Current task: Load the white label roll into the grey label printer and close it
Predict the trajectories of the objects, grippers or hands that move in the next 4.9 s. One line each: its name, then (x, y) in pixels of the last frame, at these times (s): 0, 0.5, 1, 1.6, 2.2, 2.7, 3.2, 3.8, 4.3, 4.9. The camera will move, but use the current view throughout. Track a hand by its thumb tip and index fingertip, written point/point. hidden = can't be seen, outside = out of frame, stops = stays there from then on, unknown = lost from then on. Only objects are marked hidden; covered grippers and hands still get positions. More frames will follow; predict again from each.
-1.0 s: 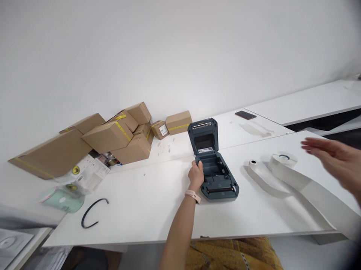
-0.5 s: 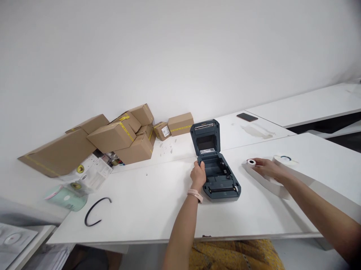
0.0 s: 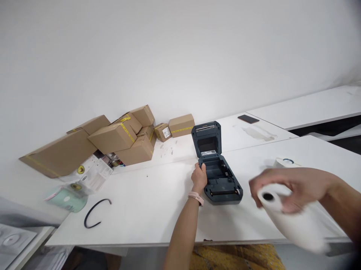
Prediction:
small white label roll: (270, 200) (214, 172) (211, 170) (212, 171) (217, 170) (218, 175) (216, 173) stops
left hand: (203, 164)/(200, 164) (202, 164)/(200, 164) (204, 165)/(200, 164) (205, 164)/(201, 165) (206, 164)/(201, 165) (207, 164)/(201, 165) (206, 164)/(201, 165) (207, 164)/(201, 165) (207, 164)/(202, 165) (210, 167)/(222, 162)
right hand: (278, 208)/(256, 198) (218, 174)/(212, 170) (212, 170)/(212, 166) (213, 168)/(215, 168) (218, 172)/(214, 169) (229, 184)/(216, 180) (226, 188)/(221, 190) (228, 196)/(217, 191) stops

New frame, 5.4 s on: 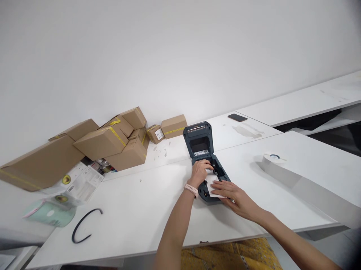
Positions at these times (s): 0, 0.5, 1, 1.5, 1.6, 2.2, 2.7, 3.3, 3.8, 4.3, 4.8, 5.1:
left hand: (205, 169)/(214, 170) (204, 169)/(215, 167) (204, 169)/(215, 167) (203, 169)/(214, 168) (203, 169)/(214, 168) (203, 169)/(212, 169) (198, 168)/(200, 159) (183, 128)/(178, 126) (199, 175)/(199, 165) (204, 187)/(201, 180) (205, 189)/(199, 181) (203, 184)/(195, 181)
right hand: (220, 197)/(210, 193) (219, 197)/(209, 193) (222, 197)/(212, 194) (220, 199)/(218, 199) (218, 200)/(218, 198) (219, 200)/(216, 201) (229, 187)/(222, 184) (213, 115)/(205, 118) (225, 167)/(218, 160) (229, 180)/(225, 168) (228, 181)/(227, 168) (227, 179)/(226, 171)

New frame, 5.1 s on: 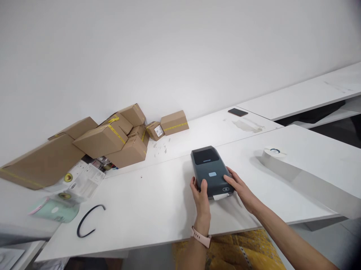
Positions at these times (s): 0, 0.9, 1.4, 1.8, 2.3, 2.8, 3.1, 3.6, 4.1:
left hand: (202, 180)/(195, 176) (196, 191)/(197, 184) (198, 190)/(198, 184) (199, 193)/(197, 186) (222, 192)/(230, 198) (224, 192)/(230, 199) (208, 197)/(219, 209) (202, 194)/(193, 185) (203, 185)/(196, 175)
right hand: (226, 174)/(225, 166) (225, 184)/(219, 174) (229, 184)/(222, 176) (218, 183)/(211, 174) (224, 180)/(213, 173) (224, 181)/(213, 173) (218, 183)/(211, 175) (216, 183)/(211, 175) (223, 169)/(221, 153)

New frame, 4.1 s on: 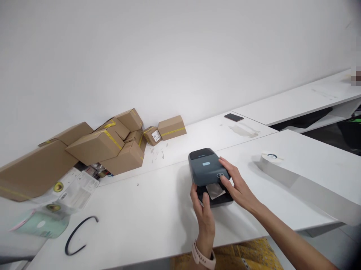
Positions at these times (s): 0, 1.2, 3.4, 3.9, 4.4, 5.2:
large white label roll: (271, 161) (271, 161) (271, 161) (248, 166) (220, 171) (202, 174)
left hand: (203, 193)/(195, 183) (198, 166)/(188, 161) (194, 168)/(193, 162) (194, 168)/(193, 163) (194, 168)/(189, 162) (193, 168)/(189, 162)
right hand: (222, 177)/(220, 160) (206, 158)/(203, 156) unknown

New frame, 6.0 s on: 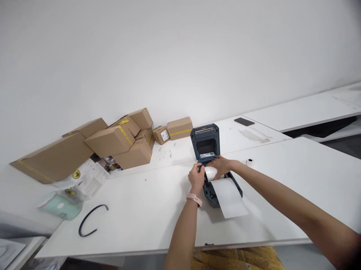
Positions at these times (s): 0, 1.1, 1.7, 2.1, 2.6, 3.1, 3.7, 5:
left hand: (203, 167)/(203, 165) (203, 167)/(203, 165) (204, 167)/(204, 164) (204, 167)/(204, 164) (198, 154)/(193, 149) (192, 131)/(193, 129) (210, 188)/(205, 175) (212, 183)/(204, 176)
right hand: (217, 179)/(205, 167) (249, 207)/(220, 189) (243, 211)/(225, 199) (242, 209)/(229, 206) (246, 179)/(232, 164) (223, 121)/(212, 124) (237, 177)/(227, 170) (235, 181)/(232, 174)

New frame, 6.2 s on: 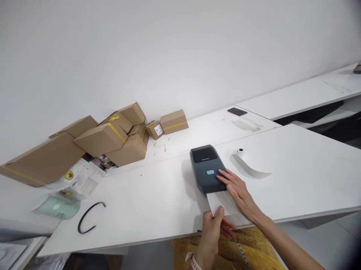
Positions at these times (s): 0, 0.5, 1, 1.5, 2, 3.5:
left hand: (220, 205)/(231, 224) (190, 189)/(187, 178) (194, 188)/(190, 178) (200, 190)/(191, 179) (207, 192)/(193, 179) (195, 160)/(190, 157)
right hand: (228, 187)/(217, 177) (217, 180)/(210, 172) (214, 180)/(210, 172) (215, 183)/(213, 168) (227, 181)/(226, 168) (197, 114)/(201, 119)

